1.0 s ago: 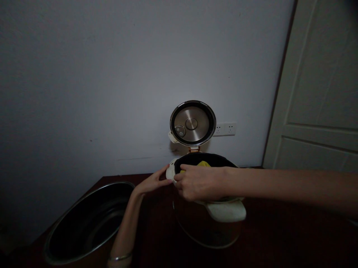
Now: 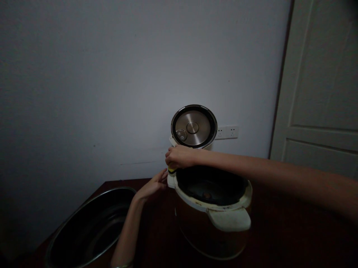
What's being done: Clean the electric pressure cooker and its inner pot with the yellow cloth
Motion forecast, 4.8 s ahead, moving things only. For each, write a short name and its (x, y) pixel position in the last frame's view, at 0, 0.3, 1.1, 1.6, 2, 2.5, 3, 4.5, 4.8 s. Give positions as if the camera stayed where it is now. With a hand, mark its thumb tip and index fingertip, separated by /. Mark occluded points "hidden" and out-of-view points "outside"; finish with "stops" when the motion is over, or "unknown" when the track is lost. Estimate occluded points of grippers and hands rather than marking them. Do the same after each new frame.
yellow cleaning cloth: (172, 170) (182, 171) (177, 173) (174, 173) (174, 174) (181, 173) (180, 173) (274, 191) (268, 195)
left hand: (166, 191)/(174, 165) (165, 190)/(172, 165) (174, 189)/(176, 176) (174, 188)/(176, 176) (174, 189)/(176, 178) (173, 189)/(175, 178) (173, 189)/(174, 179) (174, 186)/(175, 168) (175, 185)/(175, 168)
right hand: (171, 167)/(170, 166) (172, 173)/(172, 171) (172, 181)/(169, 181) (168, 180)/(165, 179) (171, 180)/(168, 180) (174, 181)/(171, 183) (172, 184)/(169, 185) (263, 174)/(256, 169) (254, 179)/(248, 179)

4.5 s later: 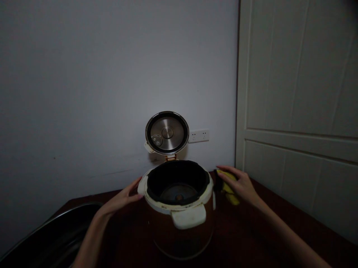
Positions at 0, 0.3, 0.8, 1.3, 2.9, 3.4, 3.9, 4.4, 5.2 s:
yellow cleaning cloth: (227, 186) (223, 191) (219, 203) (206, 203) (178, 242) (173, 248) (160, 239) (176, 250) outside
left hand: (144, 194)/(147, 175) (144, 194)/(147, 175) (146, 194)/(149, 175) (144, 195)/(150, 177) (144, 199)/(151, 179) (143, 198)/(150, 180) (143, 200)/(151, 179) (144, 199)/(151, 179) outside/(163, 258)
right hand: (219, 172)/(216, 169) (213, 178)/(210, 179) (213, 192)/(209, 191) (182, 222)/(180, 220) (154, 263)/(157, 265) outside/(150, 265) (141, 251)/(142, 248) (152, 265)/(149, 255) outside

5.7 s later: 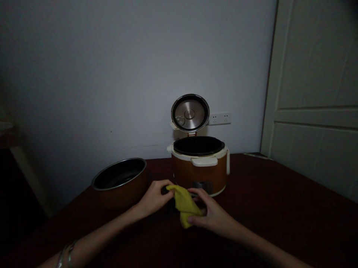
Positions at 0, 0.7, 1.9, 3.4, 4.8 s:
yellow cleaning cloth: (185, 205) (184, 216) (184, 159) (193, 177) (205, 192)
left hand: (174, 191)/(178, 193) (182, 219)/(188, 213) (180, 161)/(185, 155) (190, 181)/(198, 175) (214, 206)/(216, 202)
right hand: (188, 221)/(186, 193) (190, 211)/(185, 202) (227, 196)/(225, 199) (230, 201)/(226, 202) (245, 193)/(242, 192)

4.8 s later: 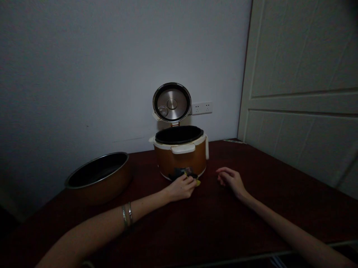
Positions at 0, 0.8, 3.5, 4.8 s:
yellow cleaning cloth: (187, 177) (207, 190) (149, 177) (149, 177)
pressure cooker lid: (172, 103) (172, 103) (170, 102) (177, 130)
left hand: (193, 188)/(195, 185) (207, 192)/(202, 182) (153, 98)/(154, 103) (151, 137)/(156, 127)
right hand: (219, 173)/(216, 173) (210, 192)/(207, 184) (188, 88)/(187, 94) (203, 130)/(197, 123)

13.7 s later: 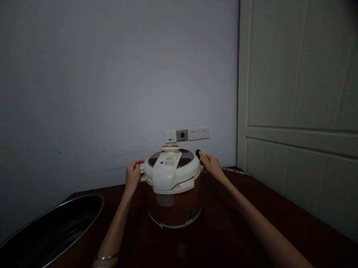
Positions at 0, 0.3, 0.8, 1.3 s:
yellow cleaning cloth: (203, 157) (197, 153) (204, 158) (204, 158)
right hand: (200, 156)/(202, 162) (197, 154)/(198, 156) (203, 157)/(204, 161) (201, 155)/(198, 154)

